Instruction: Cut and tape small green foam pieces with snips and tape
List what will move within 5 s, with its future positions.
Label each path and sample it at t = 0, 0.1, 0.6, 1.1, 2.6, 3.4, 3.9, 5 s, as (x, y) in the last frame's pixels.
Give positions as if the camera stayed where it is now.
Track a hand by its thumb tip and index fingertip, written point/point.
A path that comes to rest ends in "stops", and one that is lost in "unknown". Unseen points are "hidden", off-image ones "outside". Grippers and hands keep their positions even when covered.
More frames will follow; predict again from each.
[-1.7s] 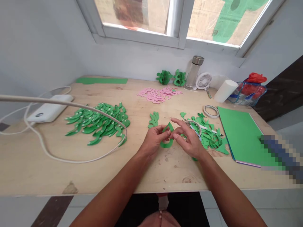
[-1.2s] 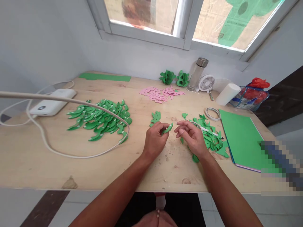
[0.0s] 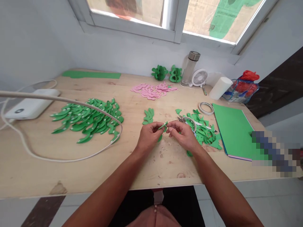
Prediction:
left hand: (168, 127)/(169, 128) (168, 128)/(168, 128) (167, 129)/(169, 127) (167, 129)/(168, 126) (160, 129)/(164, 127) (163, 126)/(164, 126) (170, 129)/(168, 126) (167, 129)/(165, 129)
right hand: (169, 130)/(166, 129) (169, 130)/(166, 129) (169, 130)/(166, 131) (169, 130)/(166, 131) (167, 130)/(163, 130) (170, 127)/(166, 124) (167, 127)/(170, 131) (188, 117)/(186, 119)

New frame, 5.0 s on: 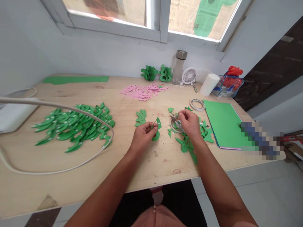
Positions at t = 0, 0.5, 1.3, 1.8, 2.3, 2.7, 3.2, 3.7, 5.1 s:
green foam leaf cutout: (157, 129) (157, 127) (157, 126) (155, 127) (154, 128) (163, 119) (172, 116) (163, 114) (156, 115)
small metal snips: (175, 119) (175, 117) (176, 119) (184, 111) (193, 113) (192, 114) (195, 114) (194, 113) (181, 120)
thin white tape roll: (178, 125) (178, 125) (178, 125) (178, 125) (178, 125) (178, 125) (182, 124) (174, 123) (165, 123)
left hand: (159, 128)/(157, 128) (158, 128)/(157, 127) (157, 128)/(156, 124) (159, 129)/(158, 126) (161, 126)/(159, 126) (171, 123)/(168, 125) (173, 121)/(172, 120) (166, 119)/(166, 119) (167, 121)/(166, 121)
right hand: (180, 114)/(178, 117) (177, 120)/(177, 118) (177, 123)/(176, 118) (183, 113)/(182, 116) (193, 108)/(192, 109) (192, 108)/(190, 108) (196, 107)/(195, 107) (196, 106)/(192, 106) (179, 114)/(172, 120)

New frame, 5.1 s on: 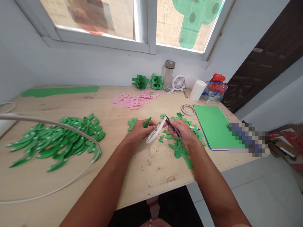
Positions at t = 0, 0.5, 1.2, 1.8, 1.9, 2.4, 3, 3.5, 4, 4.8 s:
green foam leaf cutout: (147, 122) (147, 123) (147, 122) (154, 121) (157, 120) (151, 120) (144, 121) (145, 122) (141, 121) (145, 128)
small metal snips: (172, 125) (172, 125) (171, 122) (177, 113) (177, 112) (171, 119) (161, 127) (160, 129) (165, 125) (162, 131)
thin white tape roll: (156, 131) (156, 131) (157, 131) (167, 131) (169, 130) (168, 133) stops
left hand: (158, 128)/(158, 128) (158, 129)/(156, 129) (158, 129)/(156, 129) (160, 126)/(159, 127) (161, 126)/(161, 127) (160, 123)/(159, 123) (155, 123)/(155, 125) (156, 125)/(154, 127) (154, 122)/(151, 123) (155, 124)/(156, 123)
right hand: (170, 120)/(164, 127) (170, 121)/(164, 127) (170, 120)/(166, 127) (176, 113)/(174, 117) (175, 114)/(174, 118) (166, 121)/(167, 123) (158, 131)/(160, 130) (156, 133)/(159, 132) (162, 128)/(166, 129) (164, 127)/(165, 128)

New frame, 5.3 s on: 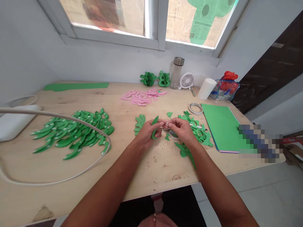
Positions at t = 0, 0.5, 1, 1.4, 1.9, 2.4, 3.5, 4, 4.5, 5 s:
green foam leaf cutout: (155, 126) (155, 126) (154, 130) (154, 129) (156, 129) (159, 124) (160, 121) (163, 118) stops
left hand: (165, 125)/(167, 124) (166, 124)/(168, 121) (157, 119)/(159, 115) (157, 118)/(157, 116) (159, 117)/(158, 116) (166, 124)/(163, 117) (171, 127)/(167, 125) (168, 125)/(166, 125) (168, 124)/(166, 125) (164, 125)/(163, 127)
right hand: (167, 124)/(168, 126) (167, 125)/(170, 128) (164, 128)/(164, 121) (157, 136)/(155, 124) (162, 132)/(157, 122) (167, 127)/(166, 118) (170, 123)/(171, 116) (168, 124)/(170, 116) (167, 124)/(170, 116) (170, 123)/(172, 114)

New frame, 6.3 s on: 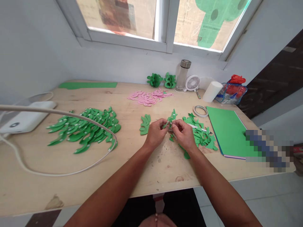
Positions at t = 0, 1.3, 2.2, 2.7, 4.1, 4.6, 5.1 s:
left hand: (170, 126)/(171, 126) (169, 127)/(171, 127) (172, 127)/(171, 128) (172, 127)/(171, 127) (169, 127)/(168, 131) (169, 127)/(167, 131) (171, 125)/(170, 128)

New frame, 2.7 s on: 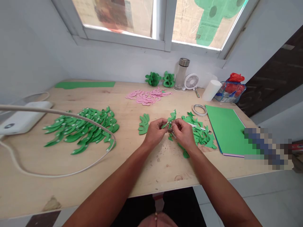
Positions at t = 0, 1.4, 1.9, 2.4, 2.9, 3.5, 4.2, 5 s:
right hand: (173, 125)/(172, 127) (172, 126)/(170, 129) (172, 125)/(169, 129) (173, 123)/(170, 125) (172, 124)/(175, 127) (179, 118)/(177, 123) (184, 115)/(180, 119) (180, 117)/(177, 120)

